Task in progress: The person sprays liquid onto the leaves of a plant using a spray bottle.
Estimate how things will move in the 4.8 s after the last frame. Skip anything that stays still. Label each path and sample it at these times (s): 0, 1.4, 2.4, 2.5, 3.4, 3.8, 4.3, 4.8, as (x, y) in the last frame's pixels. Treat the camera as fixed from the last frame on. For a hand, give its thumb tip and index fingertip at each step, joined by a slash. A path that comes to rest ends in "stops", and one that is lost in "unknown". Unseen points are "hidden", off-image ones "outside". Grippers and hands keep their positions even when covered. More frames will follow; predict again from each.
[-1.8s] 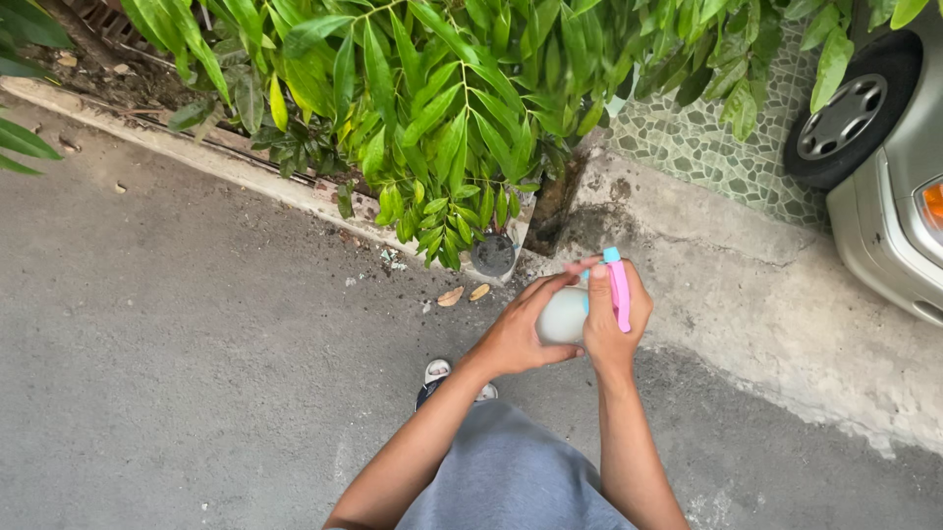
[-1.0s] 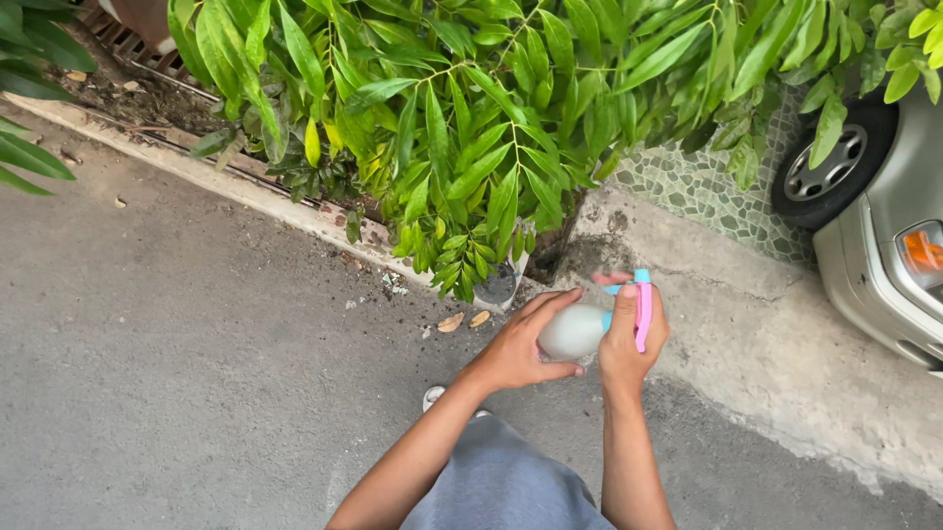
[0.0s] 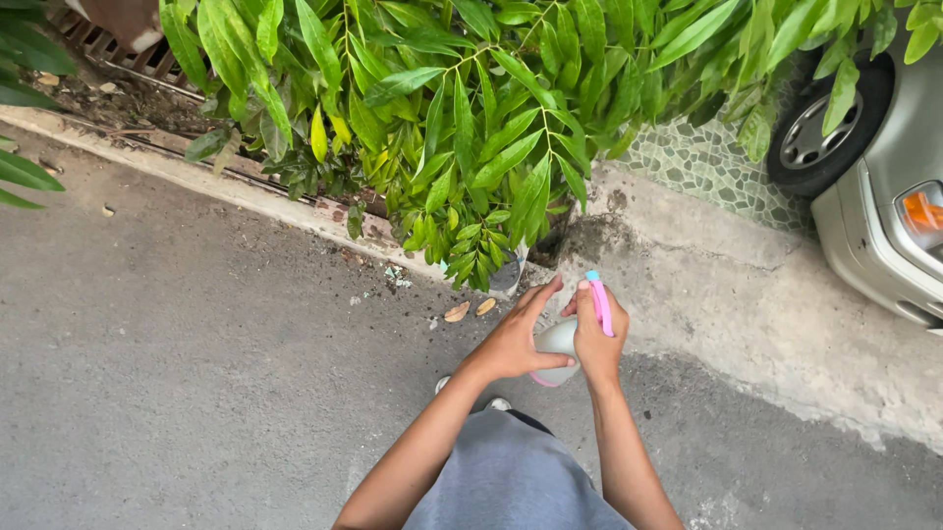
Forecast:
white spray bottle with pink and blue trigger head: (569, 337) (600, 337) (569, 330) (565, 330) (571, 322) (584, 309) (597, 317) (590, 334)
left hand: (569, 368)/(557, 272) (602, 358)/(582, 302) (580, 347)/(544, 301) (578, 346)/(543, 298) (574, 342)/(542, 298) (581, 344)/(554, 295) (600, 355)/(570, 294) (599, 372)/(562, 306)
right hand: (582, 284)/(572, 300) (601, 287)/(592, 292) (555, 280)/(549, 292) (550, 283)/(541, 283) (565, 270)/(557, 276) (590, 266)/(580, 263) (604, 268)/(595, 277) (594, 292)/(585, 294)

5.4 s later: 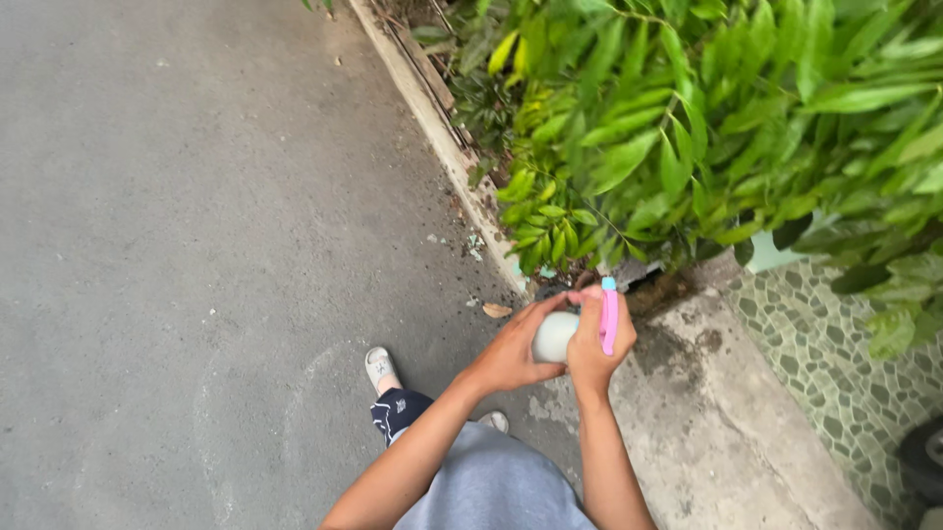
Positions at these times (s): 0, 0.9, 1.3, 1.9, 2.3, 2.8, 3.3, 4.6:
white spray bottle with pink and blue trigger head: (570, 331) (377, 187) (312, 139) (289, 34) (290, 16) (289, 17) (284, 4) outside
left hand: (563, 371)/(562, 293) (370, 229)/(362, 164) (310, 175)/(295, 114) (285, 69)/(275, 17) (287, 39)/outside (277, 32)/outside (268, 18)/outside outside
right hand: (594, 295)/(585, 294) (404, 138)/(395, 154) (329, 92)/(327, 109) outside/(304, 8) outside outside outside outside

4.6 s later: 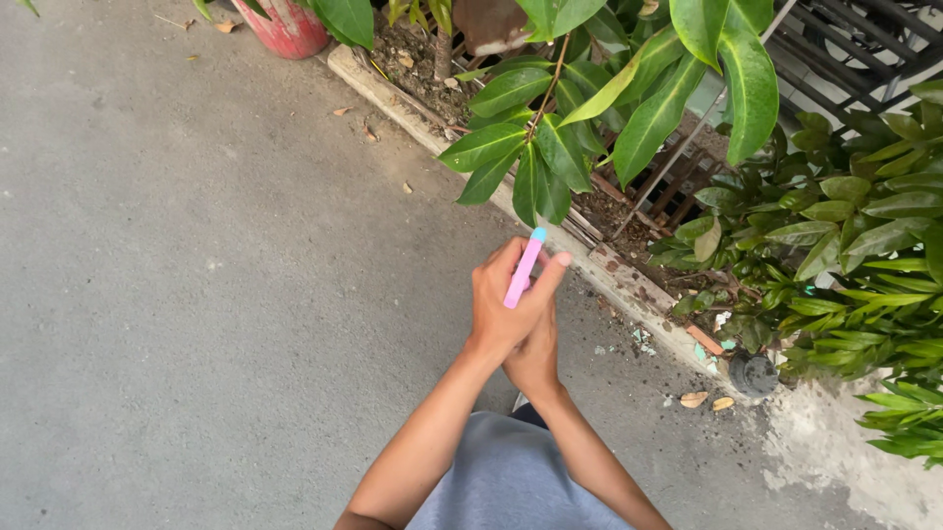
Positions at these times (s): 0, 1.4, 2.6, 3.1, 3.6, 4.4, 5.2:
white spray bottle with pink and blue trigger head: (520, 294) (546, 231) (503, 202) (464, 174) (449, 177) (481, 224) (473, 213)
left hand: (566, 261)/(541, 267) (605, 181)/(571, 196) (539, 135)/(516, 141) (502, 105)/(480, 123) (502, 122)/(472, 146) (547, 187)/(518, 193) (518, 177)/(494, 190)
right hand: (492, 320)/(522, 279) (517, 265)/(554, 224) (507, 285)/(521, 219) (482, 262)/(491, 212) (444, 248)/(492, 187) (452, 250)/(485, 226) (438, 246)/(490, 201)

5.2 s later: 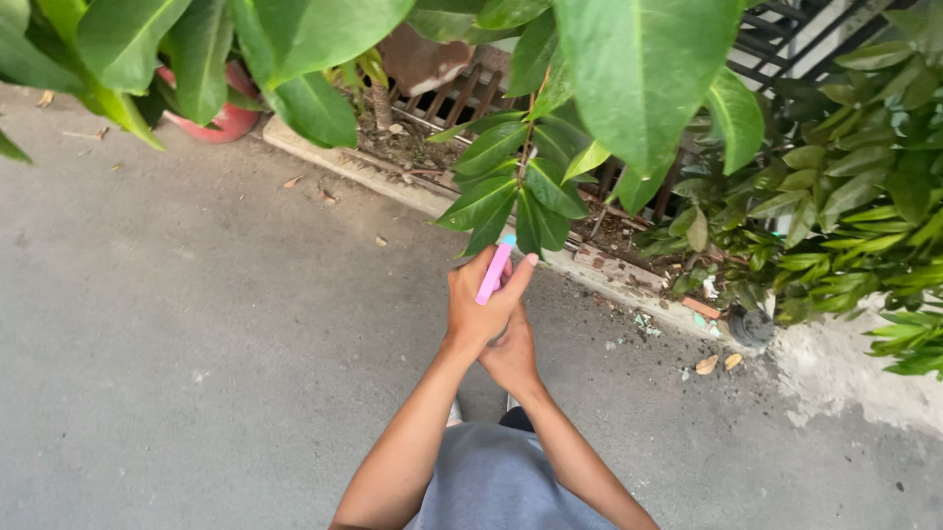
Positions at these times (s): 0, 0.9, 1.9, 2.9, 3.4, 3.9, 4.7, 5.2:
white spray bottle with pink and blue trigger head: (491, 299) (414, 297) (332, 259) (329, 258) (342, 251) (351, 245) (344, 250) (354, 249)
left hand: (531, 261)/(509, 277) (406, 234)/(402, 262) (348, 199)/(333, 221) (350, 217)/(330, 210) (353, 243)/(338, 178) (362, 232)/(354, 177) (369, 220)/(352, 209) (371, 225)/(359, 202)
right hand: (462, 335)/(500, 277) (409, 327)/(414, 269) (322, 288)/(339, 230) (305, 296)/(342, 245) (323, 291)/(357, 241) (324, 280)/(363, 235) (309, 283)/(352, 225) (319, 284)/(363, 231)

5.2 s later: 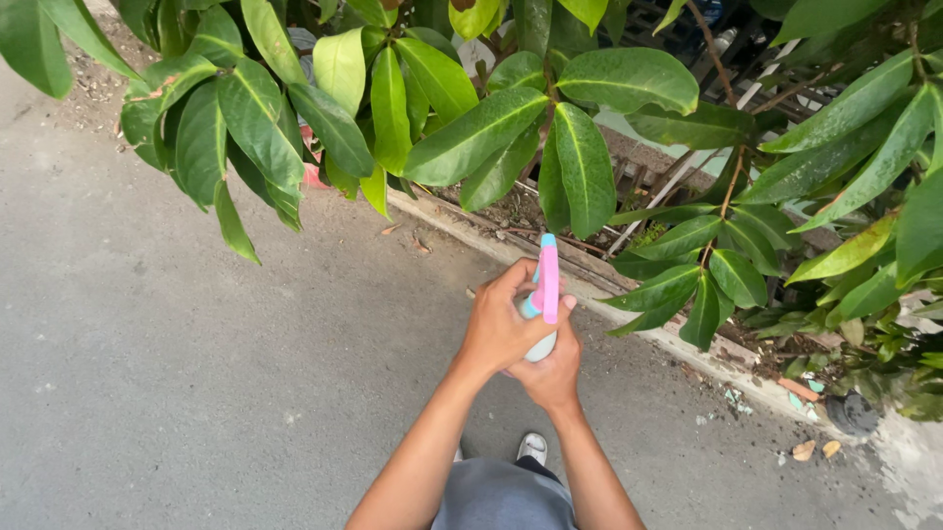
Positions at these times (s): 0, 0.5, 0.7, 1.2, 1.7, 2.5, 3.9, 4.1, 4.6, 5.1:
white spray bottle with pink and blue trigger head: (538, 321) (538, 323) (536, 320) (564, 288) (539, 320) (514, 335) (437, 338) (414, 344) (358, 362) (315, 360)
left hand: (571, 305)/(550, 279) (575, 310)/(551, 285) (563, 304)/(547, 271) (512, 307)/(517, 261) (542, 375)/(525, 305) (519, 378)/(493, 309) (446, 303)/(430, 294) (415, 291)/(405, 309) (347, 302)/(350, 321) (287, 306)/(311, 318)
right hand: (495, 349)/(535, 301) (496, 347)/(534, 306) (507, 347)/(534, 303) (555, 315)/(568, 262) (529, 299)/(540, 254) (510, 302)/(506, 304) (430, 361)/(447, 317) (405, 372)/(420, 319) (358, 402)/(366, 338) (329, 410)/(341, 337)

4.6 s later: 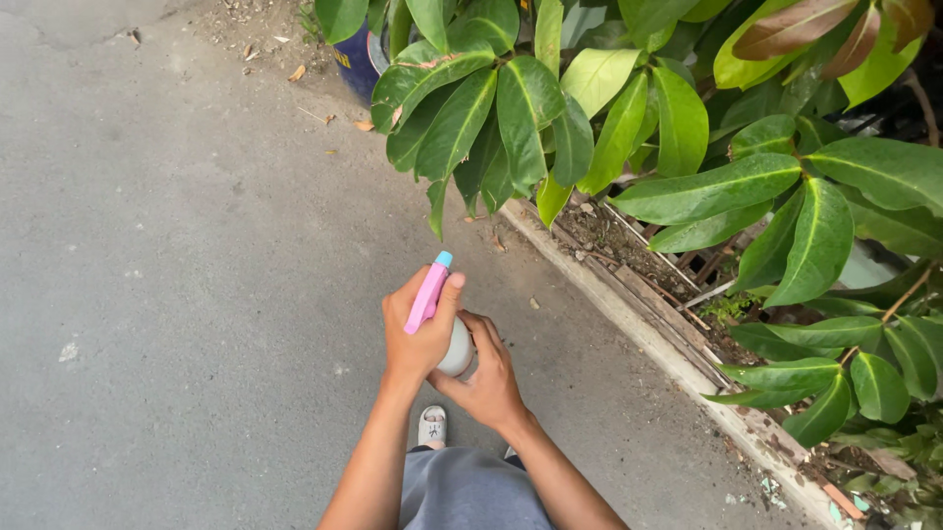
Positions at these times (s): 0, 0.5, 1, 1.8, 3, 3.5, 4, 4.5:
white spray bottle with pink and blue trigger head: (445, 333) (406, 318) (408, 321) (437, 388) (368, 310) (362, 276) (396, 267) (400, 269)
left hand: (460, 274)/(451, 292) (407, 260)/(417, 277) (401, 263)/(420, 270) (470, 344)/(454, 348) (407, 261)/(384, 274) (401, 237)/(379, 242) (428, 234)/(408, 232) (428, 245)/(412, 234)
right hand: (429, 370)/(455, 312) (400, 369)/(431, 304) (396, 370)/(432, 307) (412, 417)/(460, 362) (346, 342)/(391, 285) (339, 307)/(384, 261) (372, 303)/(420, 259) (388, 294)/(418, 257)

